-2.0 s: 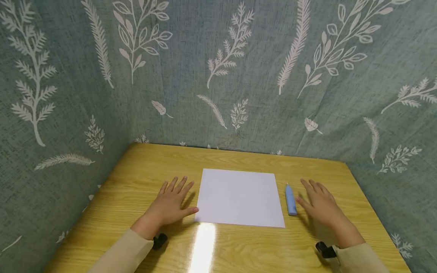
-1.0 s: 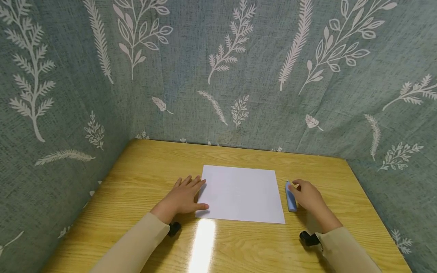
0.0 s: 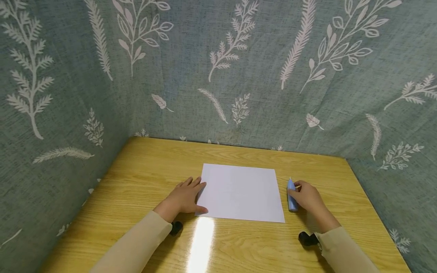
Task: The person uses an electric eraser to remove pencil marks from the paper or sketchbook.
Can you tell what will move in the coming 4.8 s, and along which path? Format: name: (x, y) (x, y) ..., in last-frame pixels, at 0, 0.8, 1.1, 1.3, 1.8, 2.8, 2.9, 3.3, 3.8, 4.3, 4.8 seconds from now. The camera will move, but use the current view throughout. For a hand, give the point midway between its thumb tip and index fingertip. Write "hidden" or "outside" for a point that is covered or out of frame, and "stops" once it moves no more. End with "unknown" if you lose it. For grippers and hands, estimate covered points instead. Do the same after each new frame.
light blue electric eraser: (292, 195) (293, 192) (293, 187) (294, 187) (294, 187) (278, 195) (277, 196) (277, 198) stops
right hand: (284, 187) (283, 184) (284, 182) (283, 181) (283, 181) (267, 193) (266, 194) stops

